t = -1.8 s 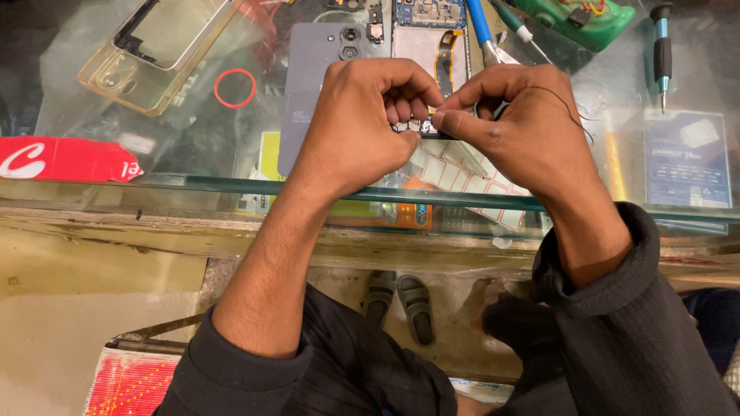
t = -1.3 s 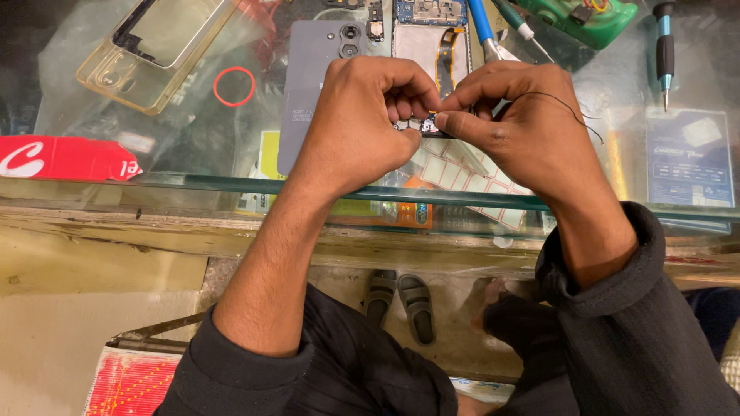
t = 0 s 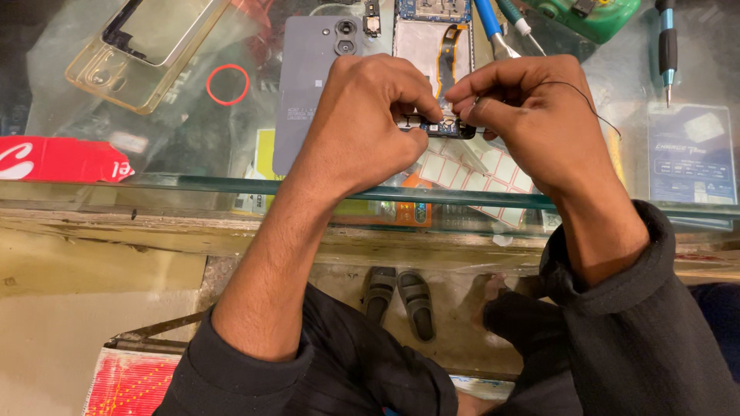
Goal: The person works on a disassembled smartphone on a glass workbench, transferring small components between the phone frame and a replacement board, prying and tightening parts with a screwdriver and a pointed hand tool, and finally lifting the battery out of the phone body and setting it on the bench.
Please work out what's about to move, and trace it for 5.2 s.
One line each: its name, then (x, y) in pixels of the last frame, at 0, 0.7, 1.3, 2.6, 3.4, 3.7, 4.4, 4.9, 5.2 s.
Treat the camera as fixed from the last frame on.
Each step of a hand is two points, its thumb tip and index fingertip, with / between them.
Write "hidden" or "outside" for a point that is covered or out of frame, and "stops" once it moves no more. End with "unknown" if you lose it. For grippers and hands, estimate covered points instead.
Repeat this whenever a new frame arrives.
thin black antenna cable: (567, 84) (526, 111) (443, 139) hidden (399, 139) (395, 142) stops
left hand: (414, 128)/(432, 111) (412, 149)/(417, 139) (414, 138)/(418, 137) (362, 159)/(367, 150) (367, 157)/(374, 143) (370, 155)/(376, 139) (366, 159)/(374, 143) (364, 163)/(374, 146) (364, 163)/(375, 149)
right hand: (471, 106)/(453, 96) (466, 120)/(459, 107) (463, 101)/(448, 117) (407, 140)/(399, 127) (404, 129)/(399, 124) (399, 134)/(393, 125) (397, 145)/(392, 139) stops

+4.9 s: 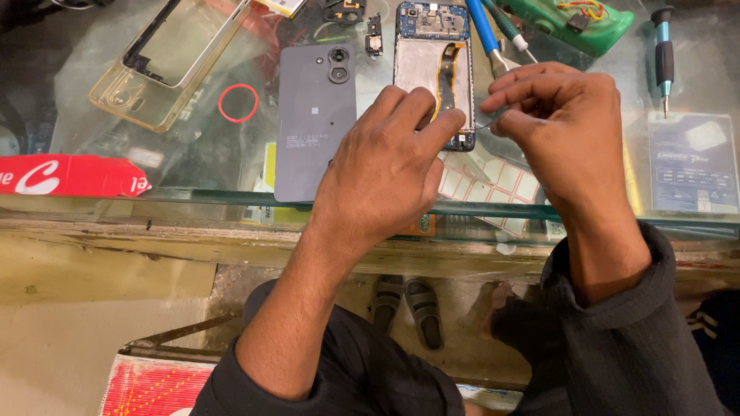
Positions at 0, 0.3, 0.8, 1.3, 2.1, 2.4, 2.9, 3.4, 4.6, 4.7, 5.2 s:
thin black antenna cable: (487, 125) (496, 120) (512, 107) (511, 96) (490, 136) (491, 139) stops
left hand: (429, 162)/(457, 120) (429, 162)/(458, 127) (431, 165)/(457, 127) (425, 159)/(447, 113) (429, 155)/(447, 142) (434, 159)/(445, 148) (431, 163)/(453, 150) (434, 165)/(447, 153) (475, 140)/(495, 134) (485, 157)/(503, 149) (481, 207)/(495, 205)
right hand: (501, 124)/(487, 103) (511, 119)/(498, 100) (538, 102)/(536, 87) (543, 98)/(536, 89) (502, 131)/(490, 115) (477, 157)/(475, 127) (502, 158)/(498, 127) (498, 150)/(491, 126) (591, 80)/(594, 60) (601, 33)/(595, 15) (569, 203)/(536, 182)

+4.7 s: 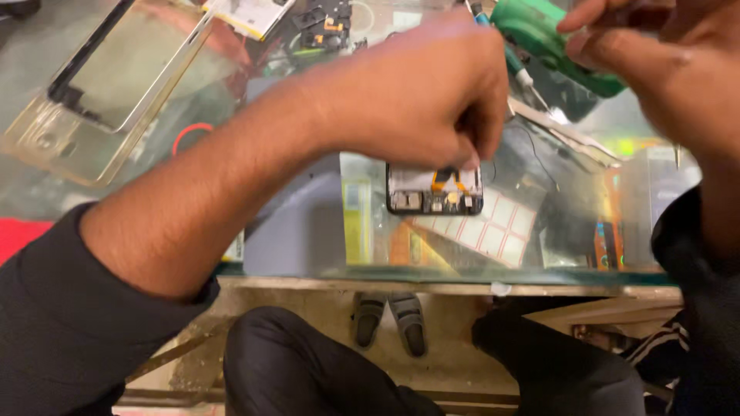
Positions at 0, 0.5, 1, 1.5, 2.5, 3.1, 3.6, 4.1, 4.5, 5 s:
thin black antenna cable: (523, 125) (523, 125) (501, 252) (512, 259) (507, 253) (508, 250) (506, 253) (510, 254) (507, 255) (502, 256)
left hand: (461, 155)/(478, 147) (458, 206)/(472, 203) (464, 245)/(468, 237) (453, 232)/(468, 236) (485, 269)/(457, 247) (477, 244)/(467, 249) (472, 248)/(463, 250) (478, 244)/(474, 245) (471, 243)/(464, 249) (449, 247)/(463, 255)
right hand: (568, 32)/(562, 14) (541, 198)/(510, 179) (533, 263)/(515, 248) (532, 276)/(523, 252) (533, 276)/(526, 245) (535, 272)/(521, 240) (528, 285)/(519, 248) stops

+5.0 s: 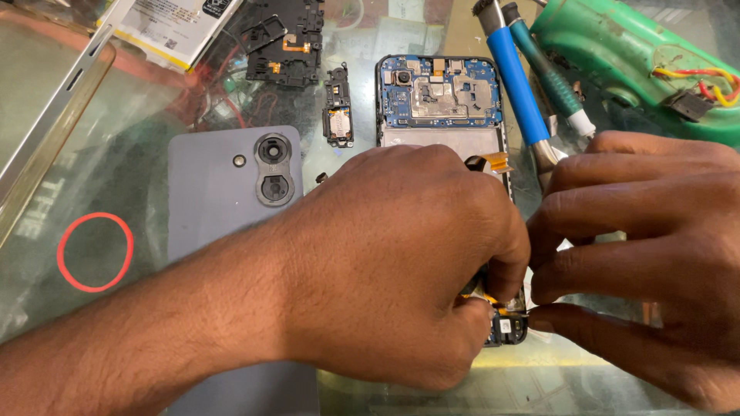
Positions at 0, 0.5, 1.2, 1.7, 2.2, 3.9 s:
thin black antenna cable: (523, 313) (523, 308) (521, 307) (519, 306) (531, 304) (593, 208)
left hand: (455, 309)/(472, 313) (454, 307)/(471, 317) (458, 303)/(478, 308) (461, 304)/(482, 314) (466, 310)/(498, 319) (469, 283)/(490, 292)
right hand: (546, 336)/(542, 299) (529, 340)/(527, 312) (537, 346)/(519, 317) (533, 329)/(516, 304) (555, 334)/(532, 331) unknown

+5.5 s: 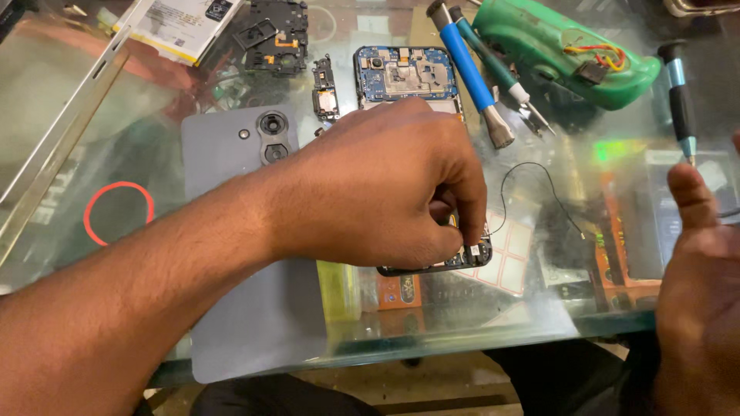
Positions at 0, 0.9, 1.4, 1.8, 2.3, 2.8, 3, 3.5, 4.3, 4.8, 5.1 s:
curved metal tweezers: (728, 214) (631, 283) (629, 292) (631, 282) (644, 267) (639, 277) (638, 280) (627, 294) stops
left hand: (440, 235)/(461, 240) (445, 246)/(471, 253) (444, 245)/(472, 248) (448, 245)/(473, 249) (445, 242)/(469, 253) (441, 248)/(473, 264) (441, 247)/(476, 260) (443, 244)/(473, 254) stops
right hand: outside/(725, 179) (600, 300)/(589, 254) (585, 298)/(586, 271) (587, 277)/(586, 263) (632, 277)/(631, 252) (604, 279)/(631, 260) (592, 287)/(626, 268) (581, 293)/(616, 267) (571, 290)/(606, 267) (572, 288)/(610, 270) (578, 287)/(617, 262)

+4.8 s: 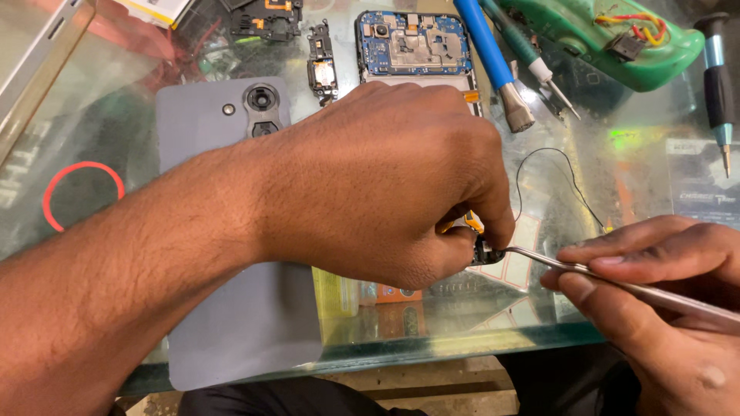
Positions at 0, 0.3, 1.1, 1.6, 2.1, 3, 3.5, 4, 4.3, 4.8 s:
thin black antenna cable: (546, 148) (546, 148) (546, 148) (546, 148) (546, 148) (537, 160) (533, 163) (542, 172) (554, 164) (561, 166)
curved metal tweezers: (642, 290) (642, 290) (654, 284) (656, 262) (673, 209) (596, 203) stops
left hand: (446, 232)/(482, 247) (448, 235)/(480, 246) (480, 256)/(423, 252) (455, 214)/(463, 223) (433, 231)/(453, 233) (436, 264)/(466, 264) (434, 262)/(465, 266) (430, 268)/(465, 270) (434, 266)/(469, 268) (437, 265)/(472, 268)
right hand: (580, 284)/(624, 267) (587, 283)/(632, 259) (588, 277)/(632, 261) (601, 256)/(653, 237) (644, 198)/(646, 161) (535, 238)/(516, 204) (520, 255)/(515, 227) (521, 267)/(527, 249) (522, 244)/(533, 224) (529, 233)/(522, 203)

